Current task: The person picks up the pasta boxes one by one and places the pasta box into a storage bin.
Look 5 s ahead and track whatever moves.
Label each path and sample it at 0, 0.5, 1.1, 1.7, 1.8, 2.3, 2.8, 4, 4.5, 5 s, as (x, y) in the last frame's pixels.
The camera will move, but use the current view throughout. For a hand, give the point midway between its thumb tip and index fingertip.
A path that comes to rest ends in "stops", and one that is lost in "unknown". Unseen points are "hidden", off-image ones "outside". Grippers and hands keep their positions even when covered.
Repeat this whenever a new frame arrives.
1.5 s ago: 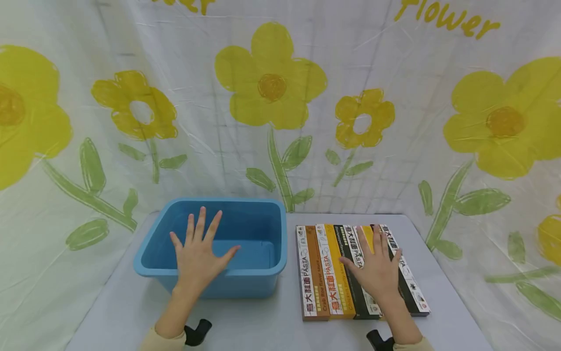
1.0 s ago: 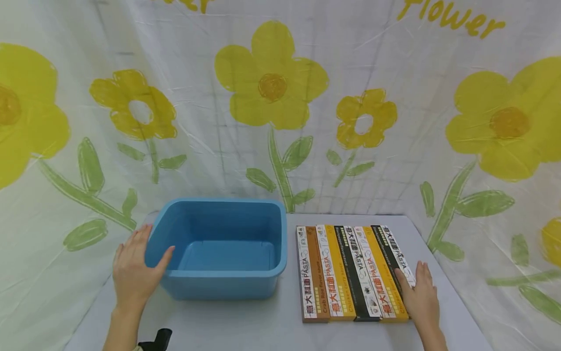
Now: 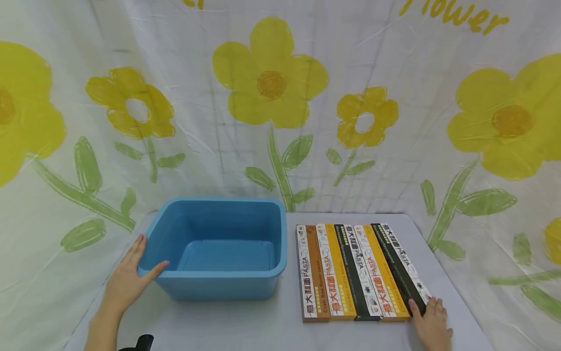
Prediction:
black and white pasta box: (401, 265) (402, 265) (403, 262) (387, 237) (380, 234) (339, 227) (293, 229) (230, 247) (232, 255) (217, 259)
right hand: (421, 300) (419, 296) (419, 295) (410, 264) (404, 261) (367, 250) (326, 245) (260, 241) (244, 247) (232, 256)

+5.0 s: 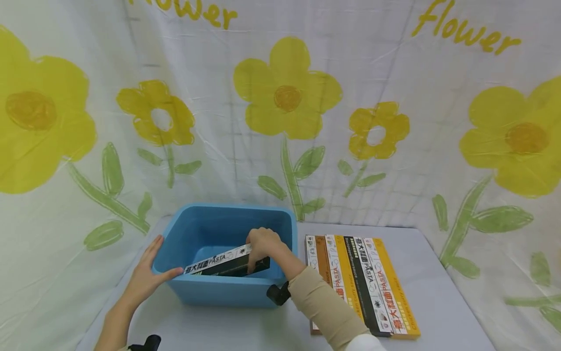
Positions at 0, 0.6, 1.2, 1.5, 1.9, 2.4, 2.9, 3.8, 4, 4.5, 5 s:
yellow and white pasta box: (387, 284) (387, 284) (387, 284) (387, 284) (387, 284) (385, 279) (389, 277) (392, 276) (393, 275) (394, 261) (394, 244)
right hand: (242, 261) (241, 255) (275, 238) (310, 252) (362, 286) (396, 313) (405, 314) (407, 311) (409, 307) (412, 293) (417, 279)

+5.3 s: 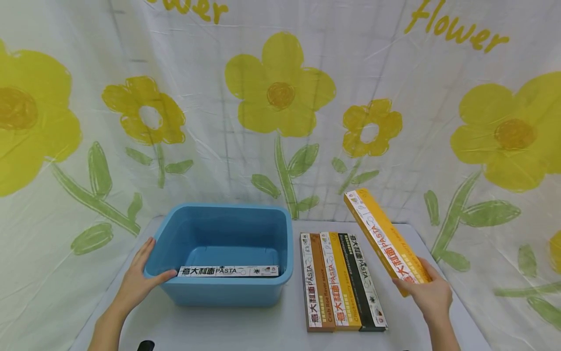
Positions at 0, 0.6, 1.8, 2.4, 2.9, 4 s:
yellow and white pasta box: (387, 240) (359, 235) (292, 232) (261, 236) (255, 242) (234, 244)
right hand: (406, 270) (379, 262) (324, 239) (285, 230) (271, 231) (251, 235)

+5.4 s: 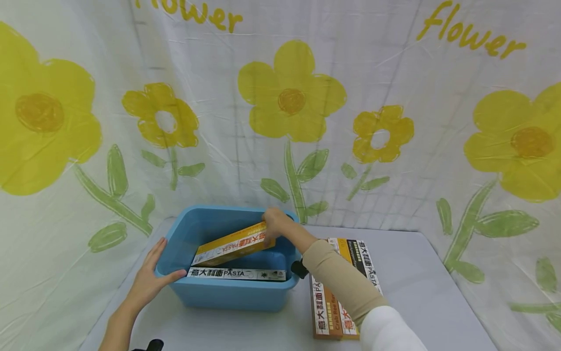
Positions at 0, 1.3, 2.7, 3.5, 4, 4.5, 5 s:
yellow and white pasta box: (234, 245) (240, 258) stops
black and white pasta box: (362, 263) (362, 263) hidden (373, 288) (375, 288) (390, 276) (381, 253)
right hand: (258, 235) (352, 251) unknown

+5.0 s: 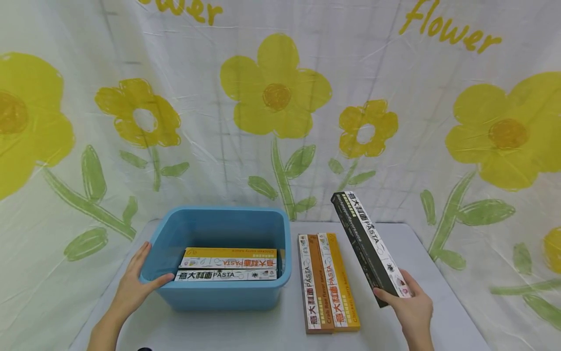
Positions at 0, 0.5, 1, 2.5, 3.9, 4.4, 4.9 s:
black and white pasta box: (370, 247) (341, 232) (303, 231) (227, 263) (225, 273) stops
right hand: (385, 281) (362, 262) (338, 252) (251, 255) (256, 249) (313, 249) (343, 279)

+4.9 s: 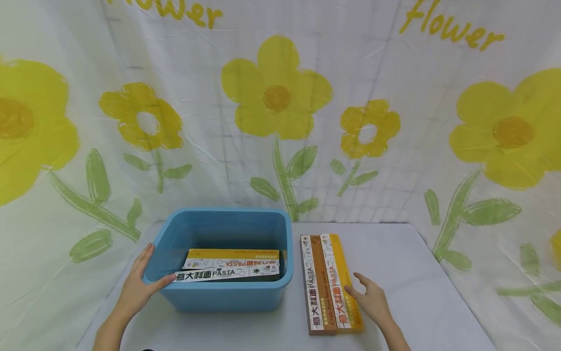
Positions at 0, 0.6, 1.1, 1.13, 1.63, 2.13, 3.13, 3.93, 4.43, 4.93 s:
yellow and white pasta box: (339, 281) (340, 278) (345, 274) (345, 274) (346, 273) (346, 273) (371, 235) (314, 234) (288, 237) (263, 239)
right hand: (345, 280) (347, 308) (357, 303) (357, 303) (358, 303) (356, 303) (383, 265) (333, 259) (313, 256) (291, 242)

